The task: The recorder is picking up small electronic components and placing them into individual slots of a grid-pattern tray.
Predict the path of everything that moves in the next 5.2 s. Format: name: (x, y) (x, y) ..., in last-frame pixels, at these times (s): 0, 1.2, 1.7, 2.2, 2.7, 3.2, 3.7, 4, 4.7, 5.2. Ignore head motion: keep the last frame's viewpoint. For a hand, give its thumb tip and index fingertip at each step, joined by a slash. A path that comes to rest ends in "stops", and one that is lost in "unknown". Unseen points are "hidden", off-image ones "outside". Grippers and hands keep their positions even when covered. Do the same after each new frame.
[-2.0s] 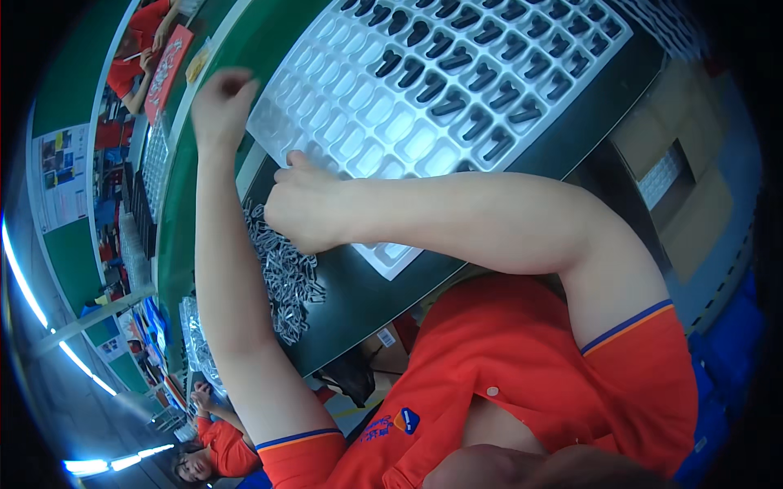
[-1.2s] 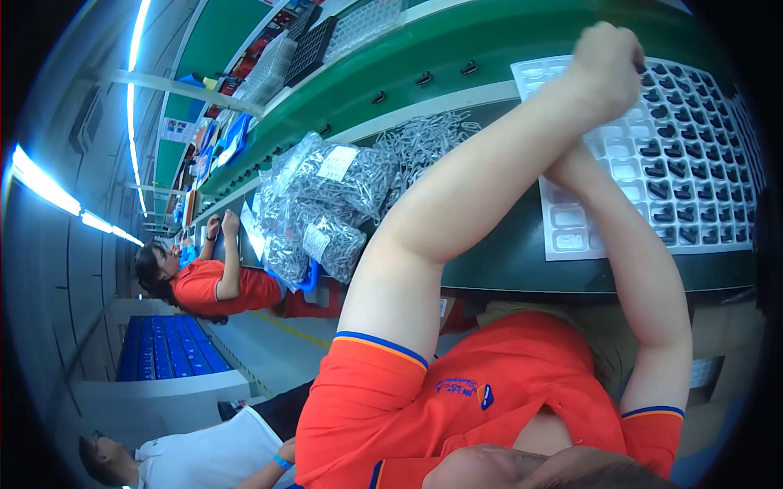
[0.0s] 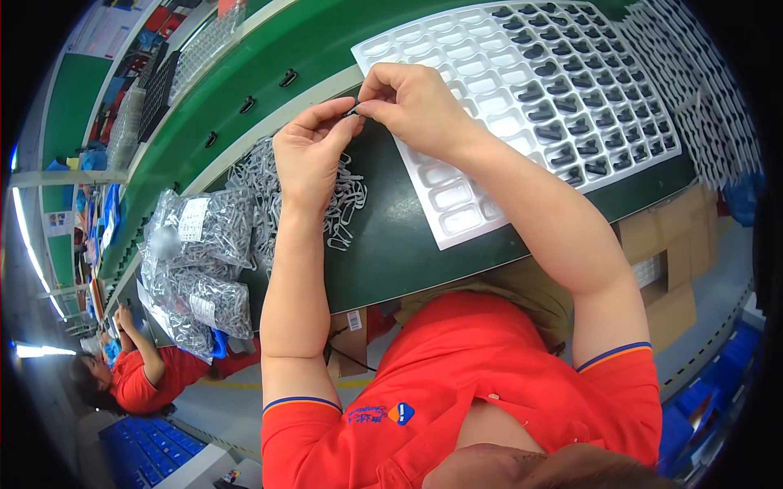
small black plastic part: (354, 109) (291, 73) stops
small black plastic part: hidden hidden hidden (513, 41) (343, 108) (349, 110) (360, 117) (353, 115) (313, 63) (296, 78)
gray U-shaped clip: hidden hidden (355, 133) (361, 115) (358, 104) (355, 112) hidden hidden hidden hidden
left hand: (353, 119)/(349, 102) (516, 94)/(520, 85) (530, 101)/(531, 90) (494, 42)/(506, 34) (344, 110)/(342, 100) (357, 116)/(352, 98) (352, 121)/(354, 110) (339, 121)/(341, 111) (304, 66)/(303, 54) (530, 111)/(539, 105)
right hand: (362, 107)/(369, 102) (332, 165)/(318, 151) (368, 131)/(359, 126) (372, 130)/(373, 123) (367, 100)/(364, 96) (365, 102)/(367, 101) (364, 116)/(369, 112) (357, 120)/(364, 112) (353, 156)/(351, 156) (342, 154)/(336, 136)

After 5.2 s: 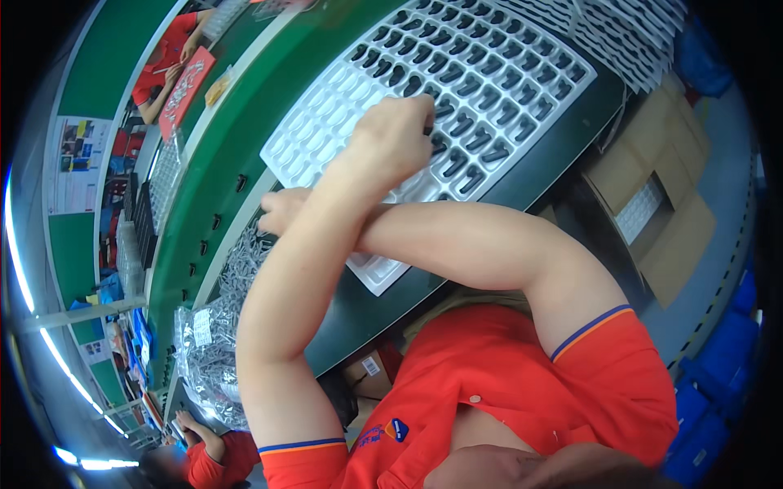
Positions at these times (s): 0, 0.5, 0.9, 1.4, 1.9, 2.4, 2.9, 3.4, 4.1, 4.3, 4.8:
small black plastic part: hidden (358, 112) (256, 213) (255, 220) (270, 218) (255, 164) (237, 189) (220, 214) stops
small black plastic part: hidden hidden hidden hidden hidden hidden hidden hidden (252, 211) (269, 210) (289, 205)
gray U-shaped clip: hidden hidden hidden hidden hidden hidden hidden hidden (293, 248) (284, 237) (276, 219)
left hand: (416, 133)/(424, 123) (365, 109)/(370, 93) (256, 217)/(252, 208) (280, 214)/(270, 198) (272, 219)/(267, 210) (249, 169)/(243, 162) (388, 148)/(390, 131) (309, 143)/(301, 135) (247, 225)/(239, 222) (257, 225)/(253, 220) (284, 221)/(279, 214)
right hand: (287, 244)/(278, 231) (273, 218)/(267, 207) (275, 200)/(274, 198) (278, 200)/(279, 195) (279, 209)/(282, 202) (273, 198)/(271, 183) (241, 208)/(242, 195) (258, 138)/(257, 135) (308, 244)/(294, 244) (293, 234)/(278, 234) (278, 215)/(280, 214)

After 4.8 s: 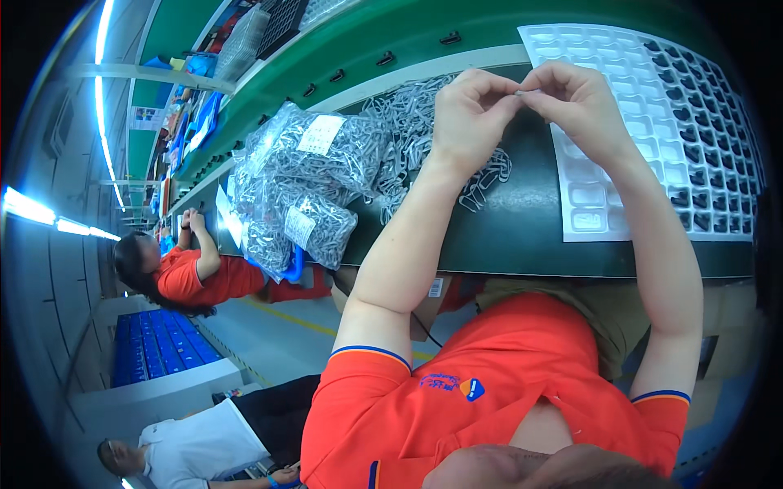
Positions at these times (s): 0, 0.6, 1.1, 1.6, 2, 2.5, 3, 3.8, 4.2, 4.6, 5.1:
small black plastic part: (519, 93) (506, 88) (511, 97) (478, 26) (443, 36) (403, 50) stops
small black plastic part: hidden hidden hidden hidden hidden (675, 197) (505, 43) (513, 83) (486, 73) (480, 28) (455, 37)
left hand: (520, 102)/(517, 91) (505, 99)/(501, 77) (512, 103)/(513, 85) (475, 29)/(472, 16) (520, 25)/(520, 14) (669, 184)/(674, 188) (505, 53)/(512, 36) (512, 94)/(507, 74) (482, 77)/(479, 64) (475, 31)/(468, 16) (667, 201)/(670, 194)
right hand: (531, 93)/(529, 93) (526, 93)/(525, 91) (525, 95)/(533, 94) (502, 137)/(495, 134) (493, 128)/(485, 127) (486, 132)/(490, 113) (498, 128)/(490, 123) (525, 85)/(531, 85) (517, 95)/(521, 84) (501, 132)/(502, 134) (477, 144)/(479, 135)

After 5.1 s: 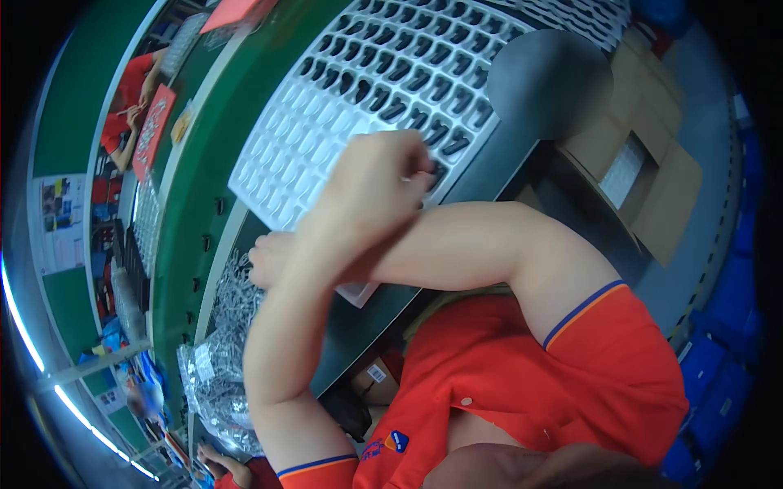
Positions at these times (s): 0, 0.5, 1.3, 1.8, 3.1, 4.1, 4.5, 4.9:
small black plastic part: hidden hidden (274, 213) (272, 222) (276, 226) (277, 232) (276, 235) hidden
left hand: (417, 175)/(417, 163) (457, 170)/(454, 158) (270, 230)/(267, 225) (276, 233)/(275, 229) (274, 241)/(271, 232) stops
right hand: (280, 284)/(278, 274) (285, 245)/(270, 255) (276, 204)/(269, 200) (271, 212)/(266, 206) (283, 218)/(282, 213) (289, 226)/(286, 223) (283, 226)/(282, 223) (282, 225)/(278, 223)

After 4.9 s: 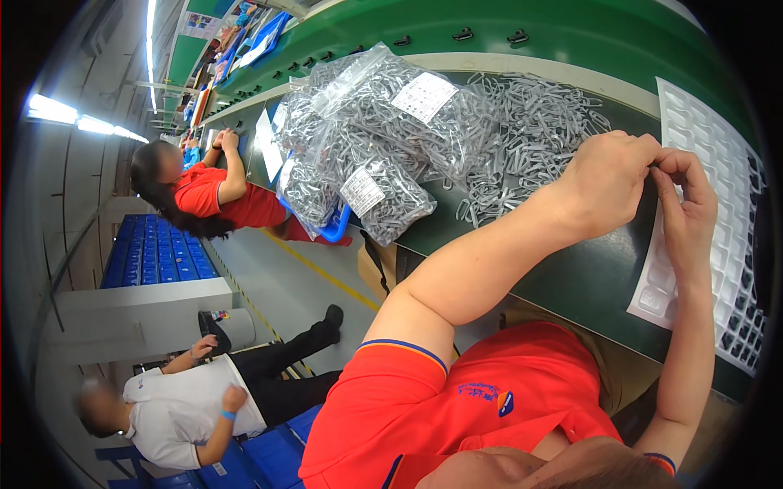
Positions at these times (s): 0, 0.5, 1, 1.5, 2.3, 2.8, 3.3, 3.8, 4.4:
small black plastic part: hidden hidden hidden hidden (661, 169) (660, 170) (668, 170) (671, 171) (678, 173)
left hand: (642, 171)/(654, 163) (642, 169)/(655, 161) (641, 168)/(653, 158) (641, 172)/(655, 162) (642, 170)/(650, 156) (643, 170)/(645, 158) (647, 177)/(644, 159) (652, 185)/(654, 156) (640, 177)/(651, 150)

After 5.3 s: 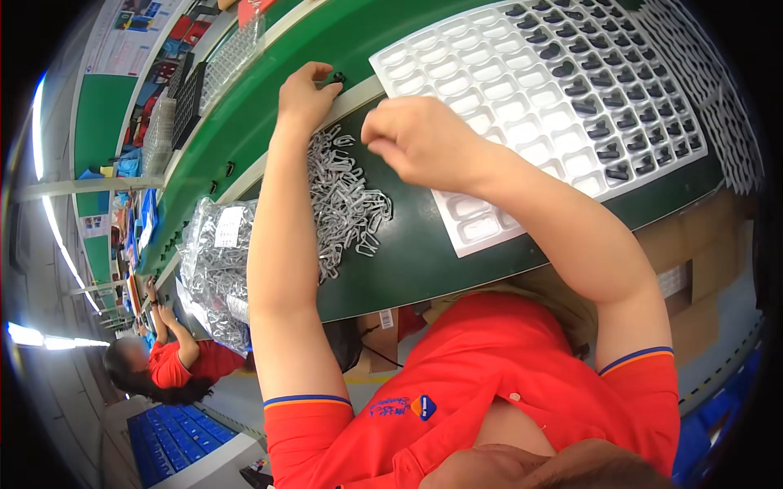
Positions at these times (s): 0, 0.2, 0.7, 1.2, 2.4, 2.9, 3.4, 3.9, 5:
small black plastic part: (338, 78) (321, 91) stops
small black plastic part: hidden hidden hidden hidden (533, 11) (418, 5) (405, 54) (372, 49) (324, 80)
gray U-shaped clip: hidden hidden hidden (366, 165) hidden (411, 11) (397, 60) hidden hidden
left hand: (333, 83)/(328, 70) (324, 112)/(321, 98) (350, 154)/(352, 134) (347, 158)/(352, 139) (504, 8)/(504, 4) (422, 22)/(422, 13) (402, 67)/(398, 46) (362, 58)/(359, 46) (551, 260)/(537, 195)
right hand: (379, 138)/(378, 132) (383, 194)/(378, 189) (399, 200)/(390, 200) (403, 182)/(390, 178) (413, 30)/(411, 16) (431, 9)/(428, 6) (413, 51)/(415, 48) (412, 50)/(423, 49) (554, 2)/outside

